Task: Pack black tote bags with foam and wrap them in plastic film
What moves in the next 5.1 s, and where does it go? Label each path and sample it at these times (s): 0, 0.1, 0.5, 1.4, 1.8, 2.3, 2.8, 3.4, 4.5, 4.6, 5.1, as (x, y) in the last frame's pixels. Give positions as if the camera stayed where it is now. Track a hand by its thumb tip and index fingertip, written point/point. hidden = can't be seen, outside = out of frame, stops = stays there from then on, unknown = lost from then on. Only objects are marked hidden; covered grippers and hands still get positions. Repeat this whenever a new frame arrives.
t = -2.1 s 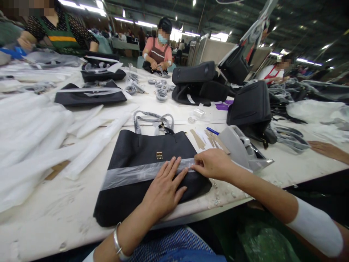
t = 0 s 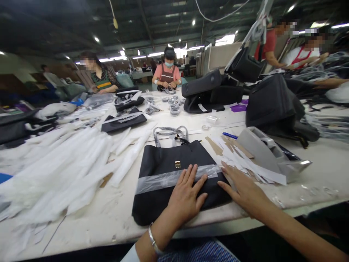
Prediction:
left hand: (206, 195)/(207, 175) (207, 197)/(207, 177) (168, 192)/(166, 173) (163, 160)/(165, 151) (172, 134)/(172, 132) (163, 131)/(165, 136) (161, 132)/(162, 134) (172, 149)/(171, 148) (173, 152)/(173, 150) (172, 152)/(173, 150) (167, 148)/(168, 150)
right hand: (219, 183)/(219, 163) (216, 183)/(215, 162) (211, 181)/(209, 159) (185, 137)/(183, 137) (174, 125)/(173, 124) (178, 137)/(175, 135) (173, 142)/(172, 144) (175, 138)/(173, 138) (168, 140)/(169, 138) (167, 139)/(168, 138) (173, 154)/(170, 151)

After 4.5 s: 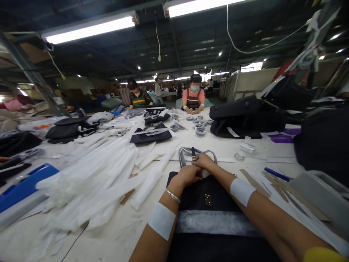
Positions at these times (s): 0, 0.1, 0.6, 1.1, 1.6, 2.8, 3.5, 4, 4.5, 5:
clear plastic film strip: (215, 222) (215, 222) (215, 222) (215, 222) (215, 222) (219, 235) (214, 219) stops
left hand: (200, 180)/(201, 178) (200, 180)/(201, 178) (195, 174)/(195, 177) (197, 173)/(196, 175) (198, 174)/(199, 175) outside/(211, 234) (206, 198)/(209, 188) (212, 207)/(209, 192) (175, 197)/(182, 193) (127, 190)/(130, 184)
right hand: (193, 163)/(195, 162) (193, 162)/(194, 161) (207, 187)/(202, 182) (213, 196)/(208, 200) (215, 206)/(206, 199) (244, 253)/(239, 237) (223, 240)/(209, 213) (218, 229)/(209, 205) (202, 224)/(193, 199) (169, 195)/(163, 189)

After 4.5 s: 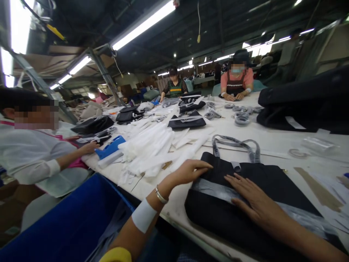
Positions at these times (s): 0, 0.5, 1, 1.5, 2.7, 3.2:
white foam strip: hidden hidden (171, 148) (217, 141) (344, 112) outside
left hand: (206, 170)/(213, 169) (167, 160)/(169, 156) (175, 141)/(174, 140) (215, 128)/(219, 133) (268, 159)/(269, 157) (293, 162)/(289, 166)
right hand: (230, 199)/(224, 178) (200, 169)/(195, 164) (206, 162)/(202, 155) (220, 152)/(215, 151) (306, 131)/(301, 128) (338, 177)/(337, 175)

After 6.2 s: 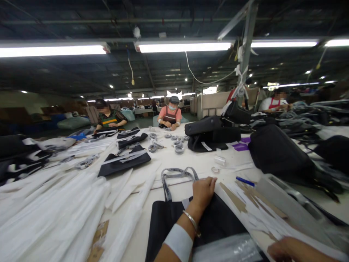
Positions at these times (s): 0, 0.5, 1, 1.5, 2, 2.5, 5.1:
white foam strip: (234, 211) (237, 212) (239, 212) (244, 220) (239, 212) (242, 219) hidden
left hand: (215, 179)/(214, 183) (217, 181)/(216, 182) (216, 183)/(213, 183) (226, 190)/(220, 195) (222, 181)/(221, 193) (225, 187)/(219, 196) (143, 173)/(140, 172)

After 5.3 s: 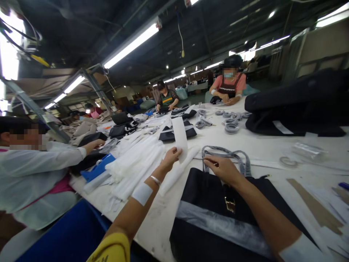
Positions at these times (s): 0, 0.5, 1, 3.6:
white foam strip: (180, 138) (177, 170) (184, 180) hidden
left hand: (182, 149)/(182, 149) (183, 179)/(182, 179) (184, 201)/(178, 205) unknown
right hand: (205, 161)/(202, 160) (195, 174)/(192, 166) (194, 175)/(191, 172) unknown

